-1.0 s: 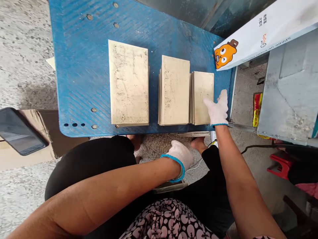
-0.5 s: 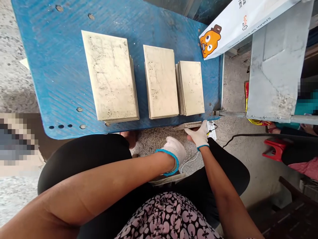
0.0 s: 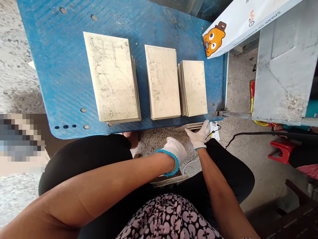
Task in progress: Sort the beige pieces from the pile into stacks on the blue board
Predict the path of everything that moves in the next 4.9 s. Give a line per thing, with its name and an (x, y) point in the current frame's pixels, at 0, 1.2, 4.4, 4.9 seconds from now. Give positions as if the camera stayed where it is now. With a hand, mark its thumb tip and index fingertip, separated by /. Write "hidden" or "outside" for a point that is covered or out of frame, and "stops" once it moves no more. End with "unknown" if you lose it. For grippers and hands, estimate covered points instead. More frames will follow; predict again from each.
beige rectangular piece: (191, 126) (201, 119) (195, 86) (195, 86)
beige rectangular piece: hidden hidden (191, 126) (210, 134)
left hand: (179, 157)/(179, 154) (197, 120)/(189, 127) (175, 151)/(176, 150) (192, 140)/(189, 140)
right hand: (187, 129)/(207, 121) (185, 135)/(212, 114) (187, 129)/(206, 120) (201, 138)/(237, 122)

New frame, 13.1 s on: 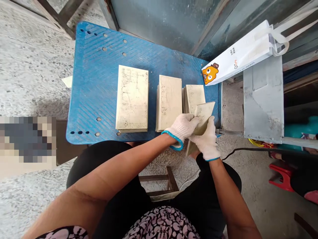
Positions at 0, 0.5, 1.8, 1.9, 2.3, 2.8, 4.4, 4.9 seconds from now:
beige rectangular piece: (201, 123) (201, 106) (199, 109) (198, 110) (198, 110) (197, 108) (202, 113) (202, 113)
left hand: (198, 118)/(193, 127) (196, 146)/(192, 143) (186, 156)/(187, 152) (185, 156)/(187, 151) (184, 158)/(188, 150) (185, 153)/(186, 148) (175, 174)/(180, 175) (170, 169)/(171, 171)
right hand: (188, 133)/(212, 116) (190, 112)/(210, 95) (184, 98)/(206, 84) (185, 98)/(207, 84) (185, 97)/(208, 85) (196, 98)/(207, 94) unknown

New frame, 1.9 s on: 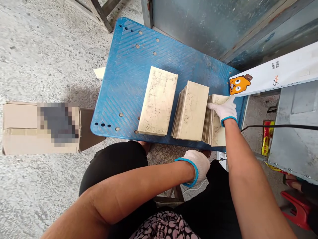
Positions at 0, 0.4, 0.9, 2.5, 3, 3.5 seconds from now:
beige rectangular piece: (219, 121) (218, 121) (220, 120) (226, 127) stops
left hand: (203, 172)/(204, 165) (201, 173)/(205, 164) (203, 168)/(203, 162) (186, 185)/(191, 188) (182, 179)/(183, 181) (182, 187)/(189, 182)
right hand: (208, 107)/(235, 96) (209, 106)/(236, 97) (222, 111)/(235, 108) unknown

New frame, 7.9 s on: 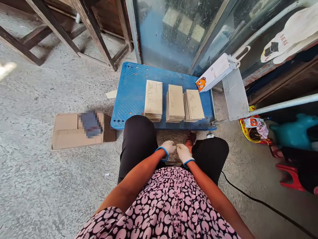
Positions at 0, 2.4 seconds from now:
left hand: (174, 147)/(175, 148) (194, 115)/(187, 113)

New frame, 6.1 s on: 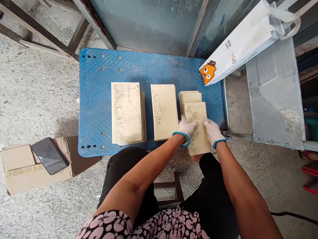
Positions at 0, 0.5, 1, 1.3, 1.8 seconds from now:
bundle of beige pieces: (198, 127) (200, 128) (202, 129) (205, 143) (194, 163)
right hand: (203, 119)/(199, 119) (205, 120)/(201, 120) (208, 127)/(206, 124) (211, 148)/(207, 136) (198, 174)/(192, 151)

